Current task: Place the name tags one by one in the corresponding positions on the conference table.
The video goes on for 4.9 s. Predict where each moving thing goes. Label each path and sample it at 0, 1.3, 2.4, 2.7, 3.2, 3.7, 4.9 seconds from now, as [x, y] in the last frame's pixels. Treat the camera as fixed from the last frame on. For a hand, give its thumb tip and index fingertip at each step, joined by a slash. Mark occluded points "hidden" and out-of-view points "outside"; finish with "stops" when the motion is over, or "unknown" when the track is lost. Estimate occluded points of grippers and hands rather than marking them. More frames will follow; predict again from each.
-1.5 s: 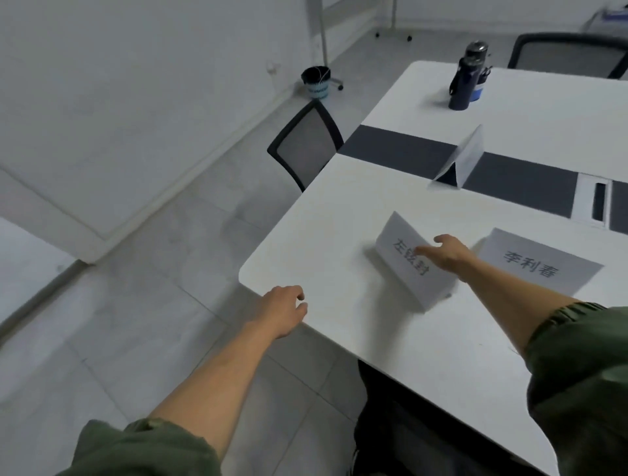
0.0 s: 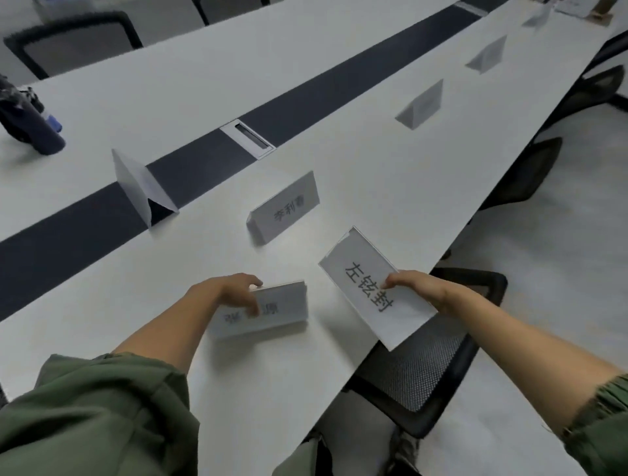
white name tag reading 左铉封: [375, 288] outside outside outside outside outside outside
white name tag reading 张春源: [259, 309] outside outside outside outside outside outside
left hand: [255, 312]/[259, 282] outside outside outside outside outside outside
right hand: [383, 284]/[380, 291] outside outside outside outside outside outside

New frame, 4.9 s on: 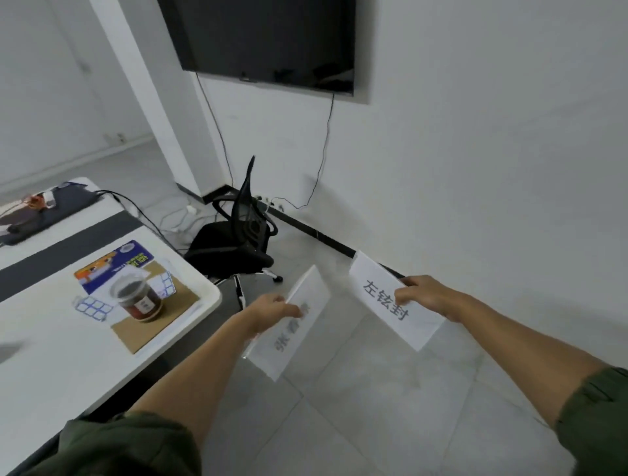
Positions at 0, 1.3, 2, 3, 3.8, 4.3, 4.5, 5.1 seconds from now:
white name tag reading 左铉封: [394, 300] [181, 171] [104, 197] [37, 222] [19, 210] [14, 213] stops
white name tag reading 张春源: [289, 323] [154, 222] [86, 252] [43, 271] [36, 263] [29, 264] [20, 266] [12, 269]
left hand: [304, 317]/[291, 317] [156, 206]/[149, 216] [80, 229]/[70, 254] [42, 257]/[28, 274] [13, 262]/[10, 280] [28, 297]/[10, 312] stops
right hand: [395, 303]/[391, 296] [181, 180]/[182, 182] [105, 206]/[110, 209] [42, 229]/[51, 231] [22, 228]/[8, 228] [24, 255]/[11, 262] [14, 257]/[2, 263] [13, 236]/outside

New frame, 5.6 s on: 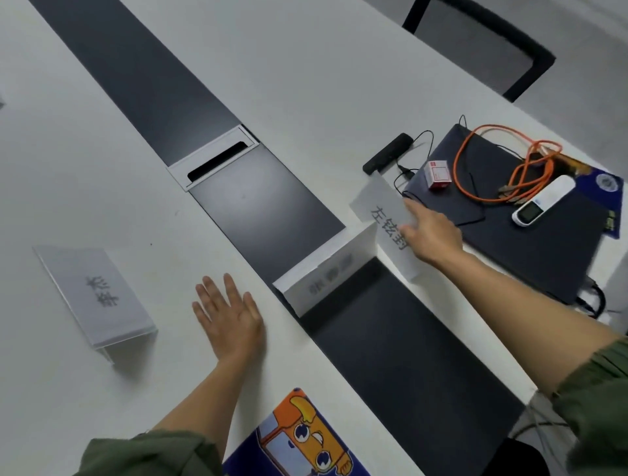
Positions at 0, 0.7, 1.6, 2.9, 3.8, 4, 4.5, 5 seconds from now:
white name tag reading 左铉封: [391, 226] [336, 152] [359, 289] hidden hidden hidden hidden hidden
left hand: [243, 295]/[220, 277] [242, 296]/[221, 281] outside/[156, 442] unknown
right hand: [407, 224]/[404, 197] [344, 151]/[356, 139] [354, 398]/[354, 388] unknown

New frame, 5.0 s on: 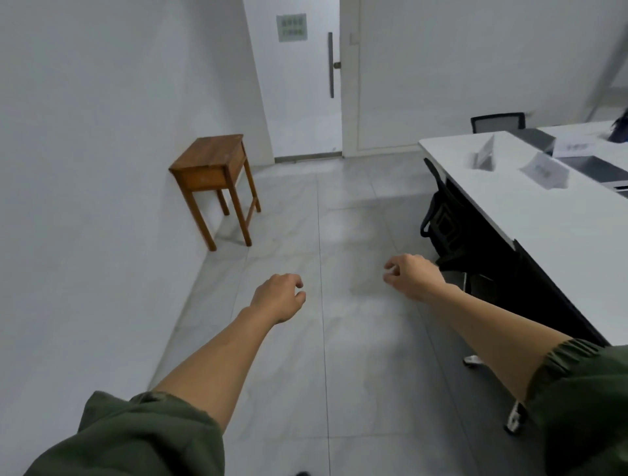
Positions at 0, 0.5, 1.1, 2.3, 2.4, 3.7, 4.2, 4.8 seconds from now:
white name tag reading 左亮平: [485, 154] [485, 154] [485, 154] [485, 154] [485, 154] [486, 140] [495, 151] [499, 148]
left hand: [303, 290]/[299, 282] [311, 189]/[311, 189] [347, 140]/[347, 142] [430, 118]/[432, 122] [436, 121]/[438, 124] [479, 131]/[486, 134] [474, 143]/[489, 152] [470, 136]/[481, 142]
right hand: [385, 274]/[385, 267] [368, 192]/[372, 192] [386, 146]/[389, 148] [464, 127]/[469, 130] [472, 127]/[478, 130] [488, 131]/[490, 141] [497, 141]/[491, 152] [502, 141]/[496, 146]

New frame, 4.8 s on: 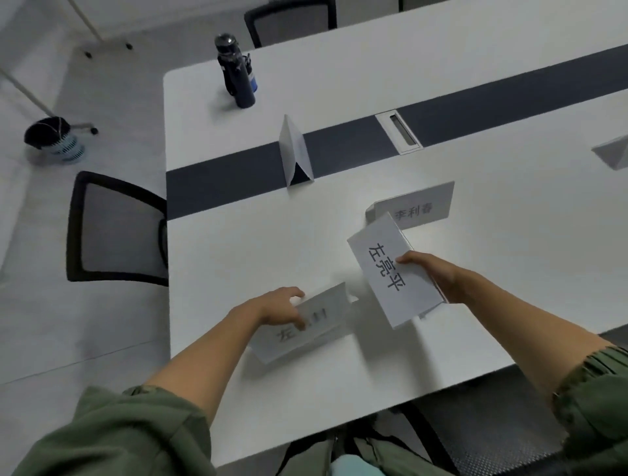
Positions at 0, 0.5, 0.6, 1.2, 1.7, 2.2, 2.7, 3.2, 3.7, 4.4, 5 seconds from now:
white name tag reading 左亮平: [394, 270] [237, 268] [182, 307] outside outside outside outside [13, 50] [61, 10] outside outside
white name tag reading 左铉封: [299, 323] [102, 402] [33, 460] outside outside outside outside outside outside outside outside
left hand: [303, 326]/[303, 295] [127, 391]/[125, 370] [64, 440]/[62, 422] outside outside outside outside outside outside/[14, 2] outside outside
right hand: [398, 261]/[391, 275] [229, 267]/[234, 278] [165, 311]/[184, 314] outside outside outside outside outside/[7, 46] outside/[58, 7] outside outside

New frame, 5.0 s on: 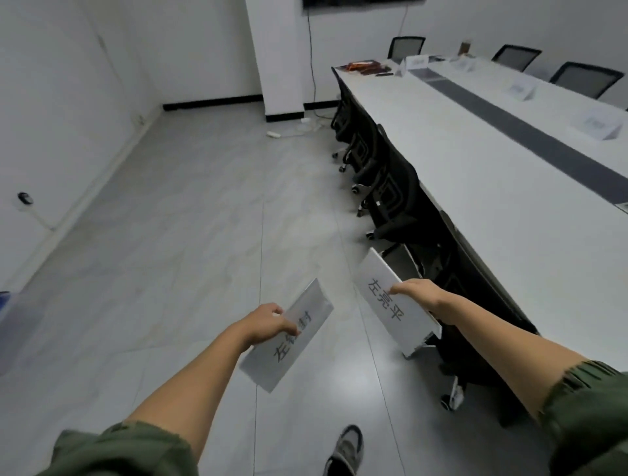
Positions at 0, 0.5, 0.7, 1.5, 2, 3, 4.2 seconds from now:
white name tag reading 左亮平: [394, 300] [380, 190] [396, 166] [504, 161] [541, 206] [561, 217] [586, 234]
white name tag reading 左铉封: [287, 335] [311, 200] [331, 167] [443, 131] [483, 154] [505, 156] [522, 163]
left hand: [299, 332]/[290, 324] [322, 204]/[312, 209] [340, 177]/[334, 182] [449, 150]/[447, 152] [482, 172]/[485, 175] [510, 175]/[516, 177] [578, 230]/[578, 227]
right hand: [386, 292]/[390, 297] [378, 189]/[378, 195] [396, 165]/[397, 172] [506, 160]/[507, 171] [543, 202]/[544, 213] [562, 211]/[567, 224] [592, 295]/[607, 310]

